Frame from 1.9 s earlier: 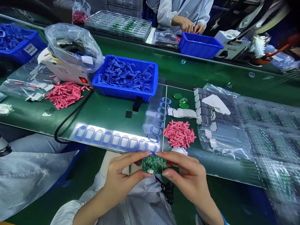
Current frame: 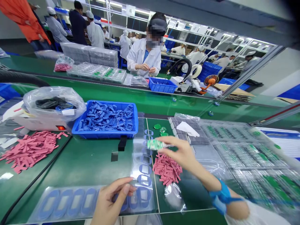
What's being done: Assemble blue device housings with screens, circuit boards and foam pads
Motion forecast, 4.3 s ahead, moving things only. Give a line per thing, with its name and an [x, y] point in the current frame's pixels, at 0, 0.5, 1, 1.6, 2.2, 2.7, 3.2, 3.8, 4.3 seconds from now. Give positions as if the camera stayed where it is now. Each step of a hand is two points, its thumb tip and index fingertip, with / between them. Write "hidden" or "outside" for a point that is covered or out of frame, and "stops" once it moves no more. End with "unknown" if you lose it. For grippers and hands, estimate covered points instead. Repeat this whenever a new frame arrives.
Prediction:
blue housing with green circuit board: [155, 145] [173, 142] [193, 138] stops
dark glass screen: [114, 156] [114, 156] [116, 156] [122, 192] outside outside outside outside outside
left hand: [130, 184]/[133, 180] [131, 184]/[136, 180] [131, 190]/[137, 184] [107, 206]/[120, 192] outside outside outside/[153, 221] outside/[153, 218] outside
right hand: [157, 147]/[156, 139] [154, 105]/[156, 102] [115, 163]/[116, 153] [124, 211]/[127, 207] outside outside outside [173, 224]/[167, 210] outside

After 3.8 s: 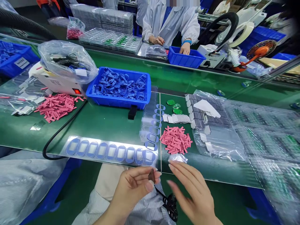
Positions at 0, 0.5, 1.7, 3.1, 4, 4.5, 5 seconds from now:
dark glass screen: [152, 176] [161, 190] [161, 188] [158, 171] [149, 187] [163, 172] [172, 163]
left hand: [155, 182]/[154, 169] [150, 186]/[169, 189] [167, 209]/[165, 181] [161, 182]/[156, 164] [146, 194]/[162, 186] [132, 90]/[131, 88] [131, 84]/[129, 86]
right hand: [172, 179]/[168, 168] [156, 204]/[160, 183] [170, 176]/[168, 184] [182, 163]/[183, 164] [172, 214]/[153, 193] unknown

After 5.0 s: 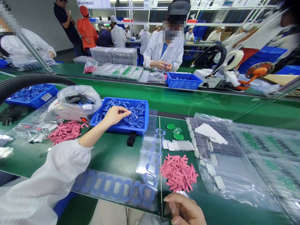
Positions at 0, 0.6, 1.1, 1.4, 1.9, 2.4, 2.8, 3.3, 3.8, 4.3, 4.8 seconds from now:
dark glass screen: [168, 209] [187, 208] [175, 207] outside outside outside outside [134, 214] [128, 217] outside outside
blue plastic housing: hidden [155, 215] outside outside outside outside outside [134, 214] [128, 217] outside outside
white backlight pad: hidden hidden hidden hidden hidden hidden hidden hidden [172, 145] [151, 223] outside
left hand: [131, 113]/[129, 114] [167, 198]/[154, 210] outside outside/[155, 221] outside/[159, 205] outside/[158, 201] outside/[154, 211] [126, 218]/[138, 199] [119, 217]/[135, 202] outside outside
right hand: [174, 223]/[165, 203] outside/[190, 201] [185, 223]/[181, 200] outside/[167, 224] outside outside outside/[162, 224] [168, 189]/[169, 173] [172, 148]/[167, 141] outside/[139, 214] outside/[138, 223]

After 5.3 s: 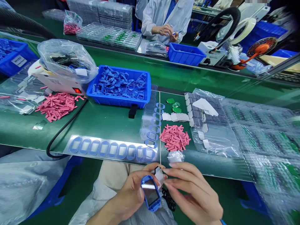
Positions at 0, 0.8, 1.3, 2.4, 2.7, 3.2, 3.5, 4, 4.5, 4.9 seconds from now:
dark glass screen: [151, 193] [124, 195] outside outside [21, 196] [59, 208] [97, 204] [140, 186] [140, 184] [140, 184]
blue plastic housing: [151, 193] [124, 196] outside outside [21, 197] [59, 208] [97, 204] [140, 186] [140, 184] [144, 186]
white backlight pad: [159, 176] [144, 177] [70, 182] [8, 197] [35, 209] [102, 193] [139, 181] [170, 168] [168, 188] [151, 183]
left hand: [142, 192]/[158, 185] [114, 187]/[135, 187] outside outside [25, 195]/[28, 189] [42, 206]/[73, 190] [81, 208]/[103, 183] [131, 193]/[140, 169] [133, 195]/[140, 169] [141, 198]/[142, 171]
right hand: [171, 179]/[170, 184] [154, 175]/[150, 187] [61, 188]/[57, 180] [3, 197]/outside [31, 212]/[32, 212] [106, 201]/[101, 182] [151, 180]/[136, 177] [181, 167]/[166, 177] [171, 201]/[174, 185] [156, 194]/[151, 186]

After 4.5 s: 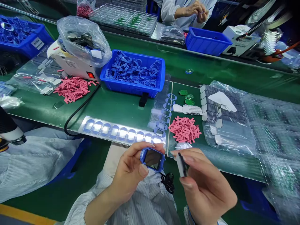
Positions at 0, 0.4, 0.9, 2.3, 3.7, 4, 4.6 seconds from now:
white backlight pad: [181, 166] [161, 162] [155, 156] [148, 156] [149, 155] [150, 156] [150, 162]
left hand: [146, 168]/[153, 147] [153, 172]/[155, 149] [151, 161]/[155, 147] [140, 153]/[151, 145] [142, 162]/[148, 144] [140, 164]/[146, 142] [152, 169]/[156, 163]
right hand: [183, 178]/[189, 163] [165, 173]/[162, 163] [160, 184]/[153, 159] [168, 155]/[164, 157] [152, 166]/[158, 148] [154, 168]/[158, 150] [152, 168]/[155, 159]

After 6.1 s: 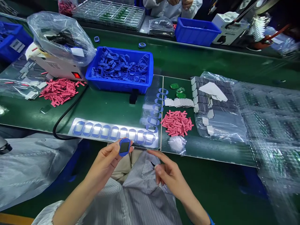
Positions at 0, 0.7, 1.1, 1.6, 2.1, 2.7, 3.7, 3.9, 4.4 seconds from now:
dark glass screen: [124, 148] [148, 137] [154, 126] [147, 123] [129, 130] [25, 174] outside [40, 161] [90, 160]
blue plastic housing: [124, 148] [148, 137] [154, 126] [147, 123] [130, 131] [25, 174] outside [40, 161] [90, 160]
blue oval faceplate: hidden [154, 145] [153, 141] [152, 135] [158, 160] [43, 158] [32, 180] [50, 187] [141, 147]
left hand: [120, 142]/[127, 142] [147, 133]/[152, 130] [153, 119]/[158, 118] [147, 118]/[151, 119] [124, 129]/[129, 126] [24, 176]/[27, 163] outside/[1, 167] [37, 165]/[44, 152] [84, 155]/[93, 149]
right hand: [154, 165]/[147, 152] [162, 152]/[161, 144] [157, 140]/[156, 131] [154, 139]/[150, 129] [159, 167]/[151, 147] [41, 152]/[33, 160] [26, 173]/[24, 183] [49, 186]/[46, 194] [149, 143]/[121, 147]

